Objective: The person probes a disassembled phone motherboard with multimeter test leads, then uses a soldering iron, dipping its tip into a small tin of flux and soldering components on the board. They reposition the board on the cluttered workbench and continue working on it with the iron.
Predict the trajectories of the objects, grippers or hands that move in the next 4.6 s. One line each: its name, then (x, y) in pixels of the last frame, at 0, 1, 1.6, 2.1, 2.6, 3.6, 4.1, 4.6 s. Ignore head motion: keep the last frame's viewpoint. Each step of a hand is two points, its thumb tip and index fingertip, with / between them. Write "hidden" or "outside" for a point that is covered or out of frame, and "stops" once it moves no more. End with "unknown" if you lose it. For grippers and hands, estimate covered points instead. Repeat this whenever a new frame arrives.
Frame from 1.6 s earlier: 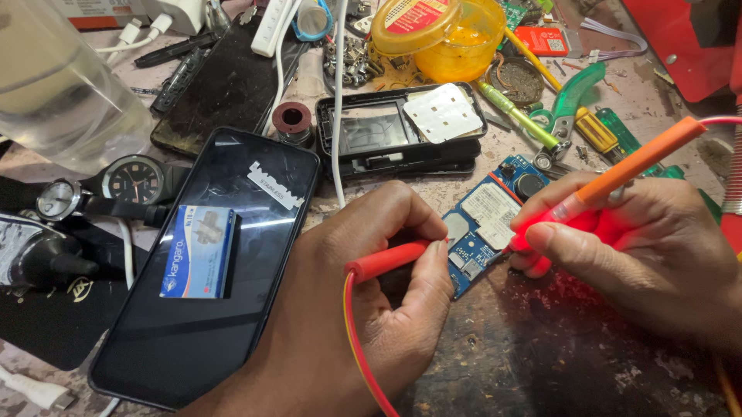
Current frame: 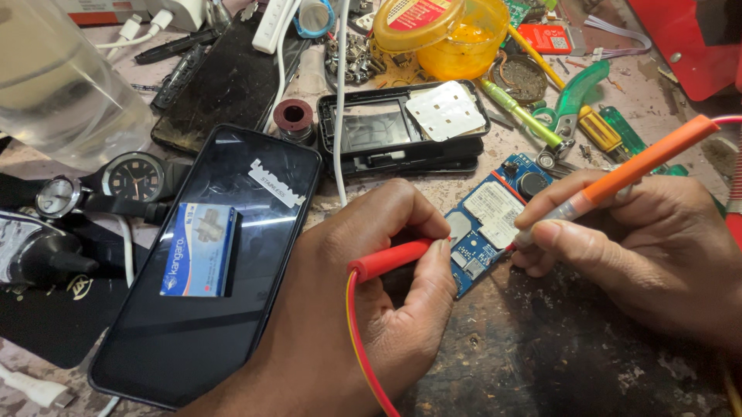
right hand: (553, 236)/(531, 225) (553, 239)/(530, 228) (552, 240)/(531, 228) (553, 240)/(532, 228) (552, 245)/(535, 232) (550, 249)/(540, 242) (550, 244)/(531, 231) (551, 247)/(534, 229)

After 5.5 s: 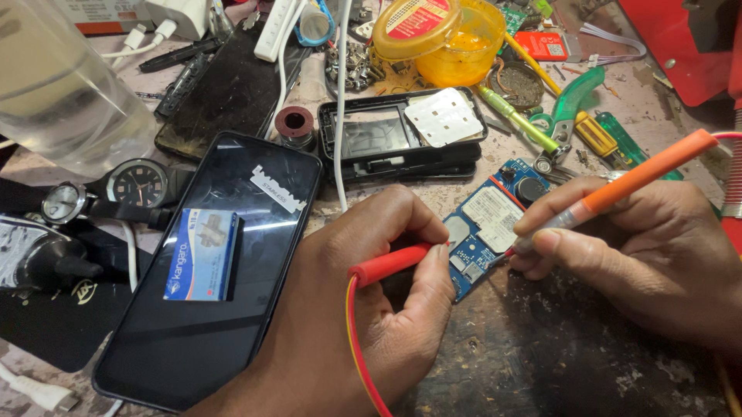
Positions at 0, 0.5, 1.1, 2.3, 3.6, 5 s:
orange test probe with LED: (619, 189) (618, 190) (618, 188) (618, 189) (618, 190) (631, 213)
right hand: (551, 244)/(532, 231) (551, 245)/(534, 230) (551, 246)/(535, 233) (553, 243)/(532, 232) (553, 244)/(533, 233) (564, 253)/(544, 231)

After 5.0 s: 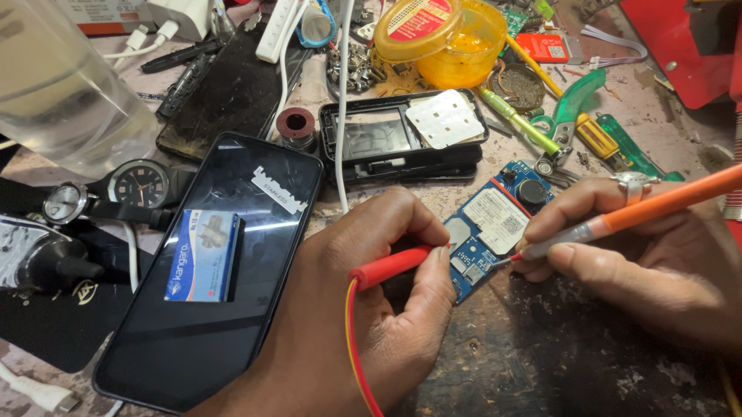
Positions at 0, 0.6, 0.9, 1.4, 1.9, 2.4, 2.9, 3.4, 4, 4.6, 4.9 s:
red test probe: (395, 264) (410, 312) (375, 283) (357, 272) (367, 262) (388, 261) (396, 264) (400, 259) (399, 258) (402, 262) (404, 262)
orange test probe with LED: (632, 215) (654, 245) (604, 269) (594, 306) (564, 265) (671, 302) (620, 291) (610, 280) (605, 265) (600, 253) (600, 260)
blue phone motherboard: (488, 228) (488, 228) (486, 233) (487, 287) (475, 248) (471, 236) stops
left hand: (439, 260)/(430, 250) (472, 273)/(446, 252) (443, 245)/(426, 226) (441, 246)/(423, 212) (446, 244)/(430, 221) (437, 261)/(426, 249) (437, 261)/(428, 251) (436, 264)/(425, 252) (431, 263)/(426, 253) (428, 263)/(421, 248) (429, 261)/(418, 246)
right hand: (565, 256)/(545, 233) (579, 264)/(543, 235) (528, 272)/(525, 219) (501, 326)/(514, 258) (501, 288)/(500, 236) (561, 288)/(516, 238) (518, 295)/(515, 275) (500, 292)/(509, 274) (491, 294)/(526, 270) (492, 293)/(518, 261) (494, 290)/(521, 259)

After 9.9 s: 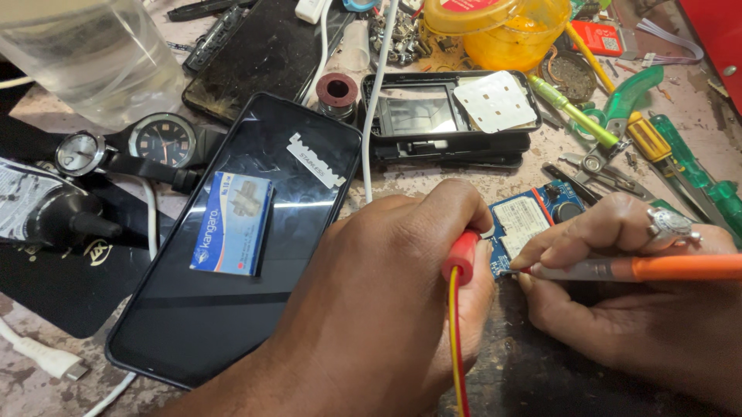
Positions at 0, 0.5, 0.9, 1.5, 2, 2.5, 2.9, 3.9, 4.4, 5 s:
red test probe: (463, 254) (463, 254) (463, 253) (462, 254) (457, 255) (456, 255) (451, 255) (449, 282) (550, 370) outside
orange test probe with LED: (647, 269) (648, 270) (648, 269) (646, 268) (646, 261) (647, 264) (645, 262) (733, 270) (644, 338) hidden
left hand: (485, 257)/(474, 238) (485, 256)/(474, 239) (484, 255)/(473, 239) (483, 255)/(474, 237) (488, 257)/(481, 230) (483, 258)/(477, 229) (484, 260)/(476, 232) (540, 265)/(537, 225) (532, 334)/(572, 282) outside/(422, 38)
right hand: (524, 284)/(565, 256) (524, 284)/(561, 257) (523, 283)/(561, 257) (530, 288)/(558, 264) (528, 285)/(564, 254) (529, 291)/(562, 260) (530, 286)/(561, 265) (615, 204)/(667, 177) (706, 289)/(612, 213) outside

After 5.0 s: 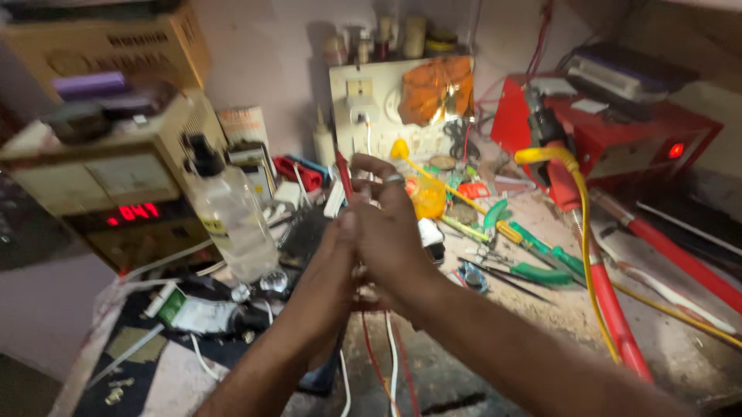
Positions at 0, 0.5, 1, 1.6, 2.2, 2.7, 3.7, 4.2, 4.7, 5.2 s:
red test probe: (344, 180) (309, 227) (295, 238) stops
small spool of thin wire: hidden (357, 44) hidden hidden (387, 251) (399, 270) hidden hidden hidden hidden
left hand: (345, 221)/(366, 226) (292, 261)/(282, 232) (354, 250)/(336, 239) (382, 270)/(371, 250) (399, 259)/(405, 241) (416, 290)/(405, 251) (421, 302)/(414, 294) (416, 292)/(408, 268) (411, 286)/(408, 281) (410, 310)/(409, 311)
right hand: (354, 202)/(356, 167) (322, 222)/(326, 202) (371, 53)/(367, 43) (355, 44)/(358, 31) (399, 277)/(404, 244) (433, 274)/(424, 260) (446, 266)/(435, 239) (441, 270)/(436, 244) (432, 281)/(427, 264) (480, 225)/(476, 218)

